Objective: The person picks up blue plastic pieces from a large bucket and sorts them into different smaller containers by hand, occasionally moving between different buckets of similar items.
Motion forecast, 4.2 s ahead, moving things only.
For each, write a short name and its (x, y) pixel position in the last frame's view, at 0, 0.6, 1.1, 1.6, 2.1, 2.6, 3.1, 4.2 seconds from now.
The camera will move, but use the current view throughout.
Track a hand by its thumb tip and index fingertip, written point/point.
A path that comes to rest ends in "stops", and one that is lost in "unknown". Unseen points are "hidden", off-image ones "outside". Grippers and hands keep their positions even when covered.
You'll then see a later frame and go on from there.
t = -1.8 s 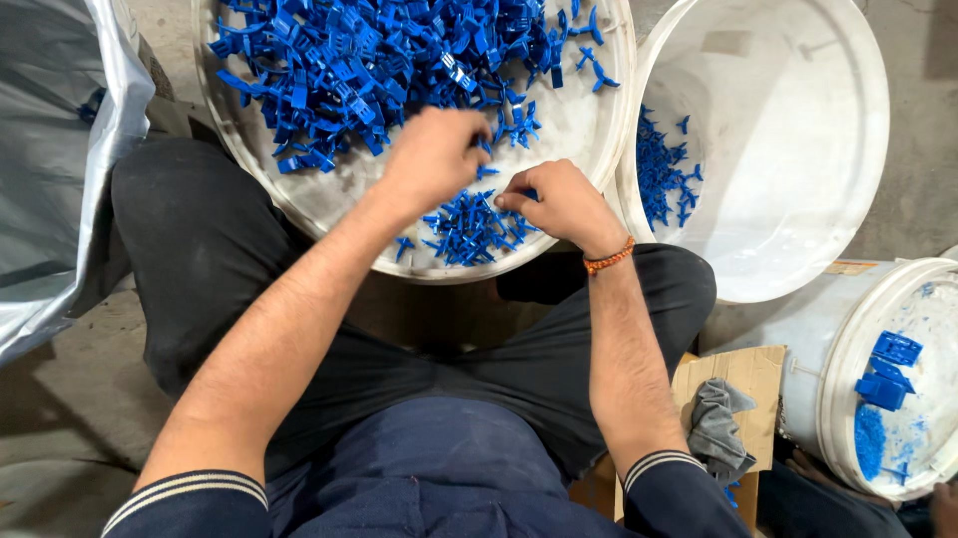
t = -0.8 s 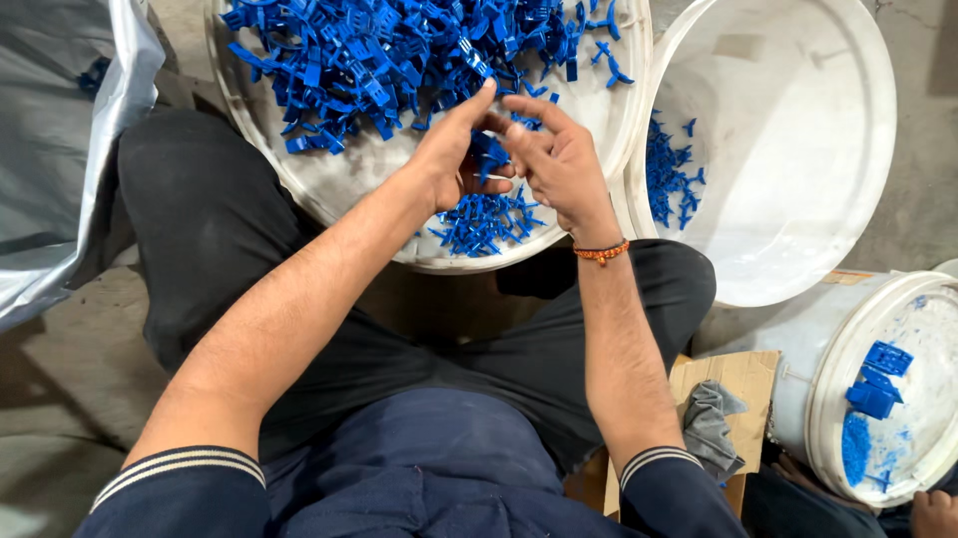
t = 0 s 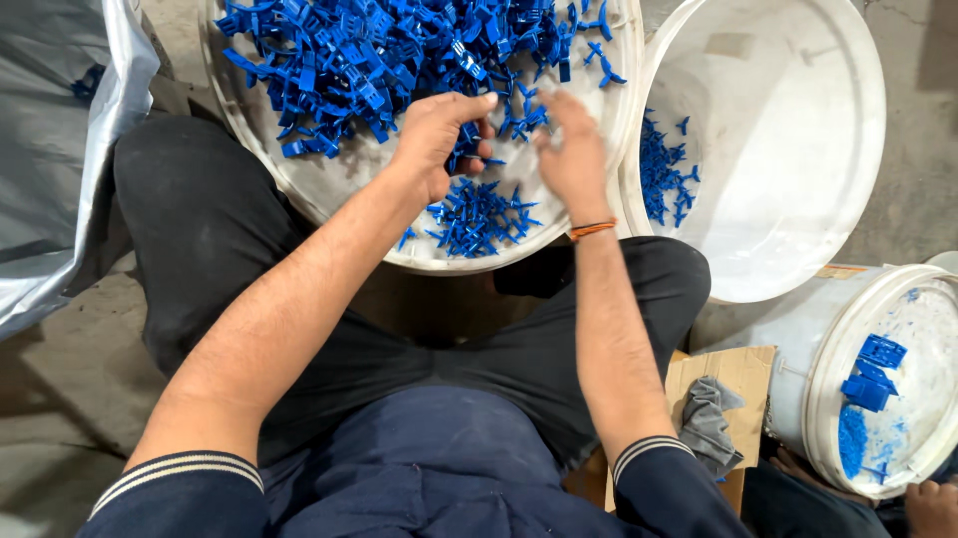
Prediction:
handful of blue plastic pieces: (465, 145) (478, 167) (483, 156) (481, 152) (478, 167) (466, 159) (480, 163) (482, 167)
left hand: (489, 98)/(479, 118) (520, 145)/(507, 157) (508, 130)/(504, 143) (513, 141)/(503, 155) (506, 176)/(485, 193) (492, 119)/(494, 141) (521, 146)/(509, 160) (492, 97)/(510, 143)
right hand: (539, 133)/(543, 93) (526, 143)/(528, 131) (548, 123)/(541, 115) (532, 126)/(522, 136) (535, 121)/(530, 128) (546, 120)/(539, 118) (528, 117)/(519, 133) (521, 147)/(516, 117)

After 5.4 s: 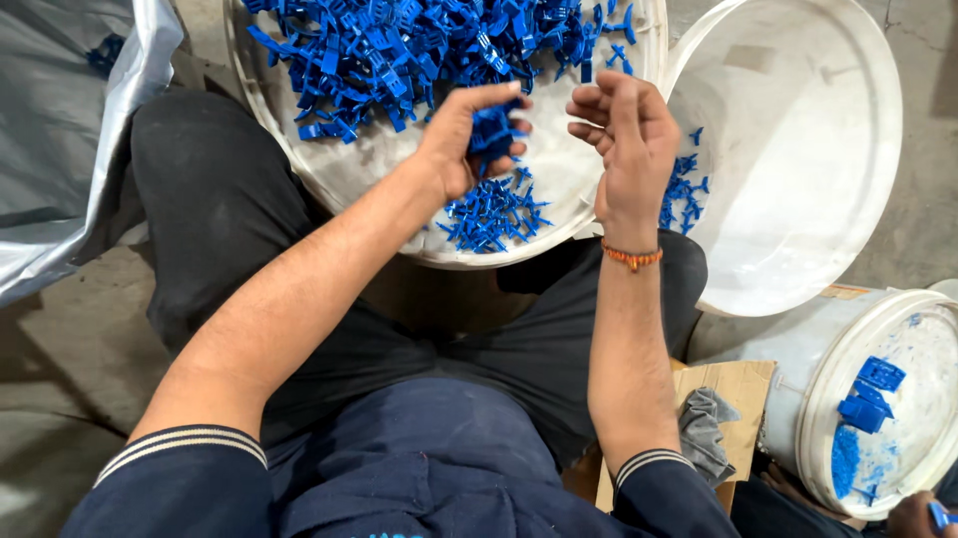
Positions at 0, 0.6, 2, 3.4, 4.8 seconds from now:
handful of blue plastic pieces: (493, 131) (473, 77) (469, 112) (494, 111) (472, 100)
left hand: (515, 83)/(523, 103) (504, 14)/(494, 14) (503, 88)/(496, 84) (534, 90)/(526, 92) (503, 61)/(492, 64)
right hand: (629, 85)/(602, 76) (450, 133)/(462, 118) (504, 117)/(502, 126) (562, 101)/(543, 113) (518, 140)/(524, 129)

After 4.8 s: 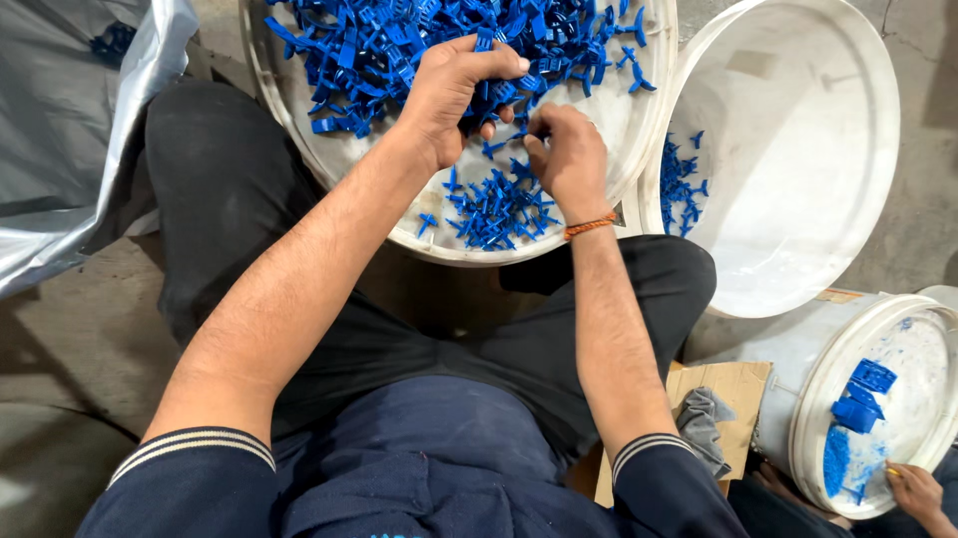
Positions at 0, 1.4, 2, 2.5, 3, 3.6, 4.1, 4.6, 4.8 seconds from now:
handful of blue plastic pieces: (488, 102) (504, 115) (491, 105) (500, 116) (502, 127) (611, 115) hidden hidden hidden
left hand: (521, 63)/(509, 66) (511, 57)/(526, 92) (501, 42)/(514, 74) (521, 59)/(518, 91) (522, 87)/(525, 100) (637, 77)/(635, 83) (784, 114)/(755, 53) (470, 131)/(495, 118) (481, 146)/(502, 120)
right hand: (529, 142)/(536, 131) (560, 111)/(567, 64) (551, 117)/(557, 91) (572, 103)/(594, 66) (554, 103)/(584, 50) (559, 144)/(567, 128) (565, 129)/(569, 117) (592, 137)/(577, 119) (574, 145)/(558, 124)

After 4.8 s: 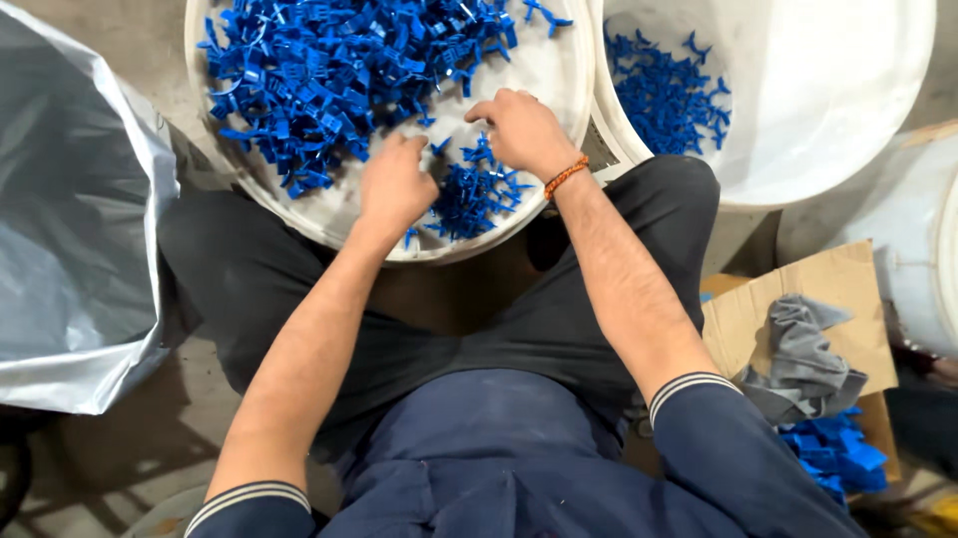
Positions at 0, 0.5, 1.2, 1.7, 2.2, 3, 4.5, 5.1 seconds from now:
handful of blue plastic clips: hidden hidden hidden hidden hidden (498, 82) (505, 88) (477, 113)
small pile of blue plastic bits: (472, 196) (460, 193) (449, 228) stops
left hand: (417, 172)/(424, 142) (406, 228)/(397, 178) (409, 196)/(412, 169) (420, 194)/(412, 176) (408, 157)/(403, 138) (411, 131)/(410, 127) (393, 127)/(403, 133) (401, 122)/(398, 147)
right hand: (495, 130)/(472, 120) (497, 194)/(479, 133) (448, 150)/(445, 107) (429, 124)/(415, 89) (471, 122)/(470, 81) (473, 89)/(479, 58) (489, 76)/(489, 70) (445, 127)/(451, 121)

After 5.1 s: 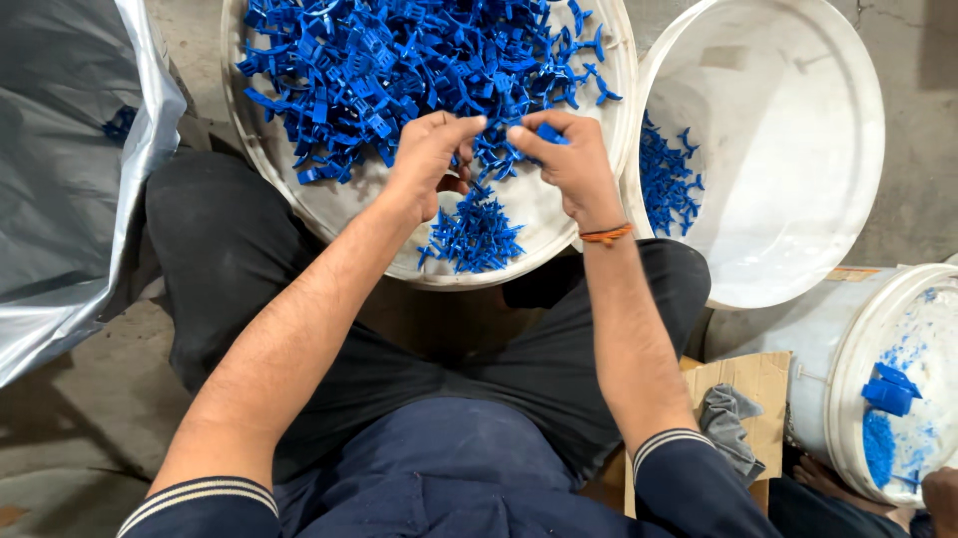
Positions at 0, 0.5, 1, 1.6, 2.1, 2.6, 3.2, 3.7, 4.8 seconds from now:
handful of blue plastic clips: (549, 133) (544, 142) (579, 115) (619, 105) (621, 96) (624, 87) (622, 119) (562, 162) (561, 142)
left hand: (481, 117)/(466, 140) (486, 107)/(487, 130) (493, 218)/(484, 206) (135, 127)/(71, 93) (503, 131)/(493, 131) (495, 123)/(488, 117) (489, 151)/(487, 146) (512, 125)/(511, 116) (499, 128)/(486, 142)
right hand: (515, 136)/(520, 132) (520, 132)/(506, 137) (548, 112)/(547, 112) (589, 99)/(591, 91) (502, 162)/(511, 141) (588, 99)/(575, 89) (693, 68)/(612, 90) (552, 121)/(535, 143) (575, 99)/(538, 119)

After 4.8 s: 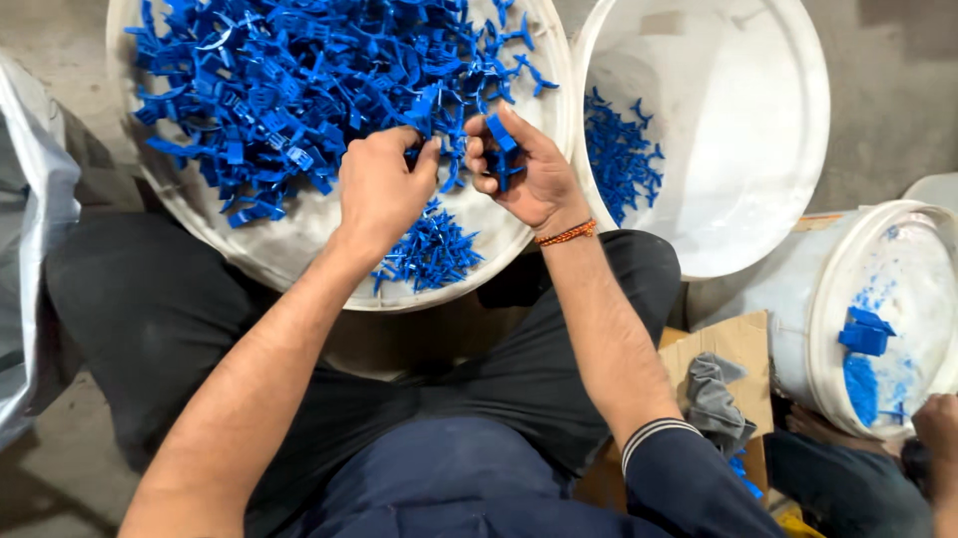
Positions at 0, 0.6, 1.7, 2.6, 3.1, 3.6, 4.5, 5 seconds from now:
handful of blue plastic clips: (501, 149) (493, 158) (509, 158) (531, 135) (508, 176) (488, 183) (714, 160) hidden
left hand: (437, 142)/(426, 156) (470, 173)/(463, 177) (455, 160)/(451, 162) (454, 190)/(445, 181) (462, 159)/(466, 161) (462, 156)/(454, 162) (449, 224)/(449, 219) (451, 237)/(461, 233)
right hand: (509, 105)/(475, 129) (499, 121)/(481, 140) (483, 173)/(483, 162) (535, 112)/(534, 102) (500, 136)/(484, 139) (460, 189)/(463, 184) (755, 125)/(734, 130) (524, 163)/(532, 124)

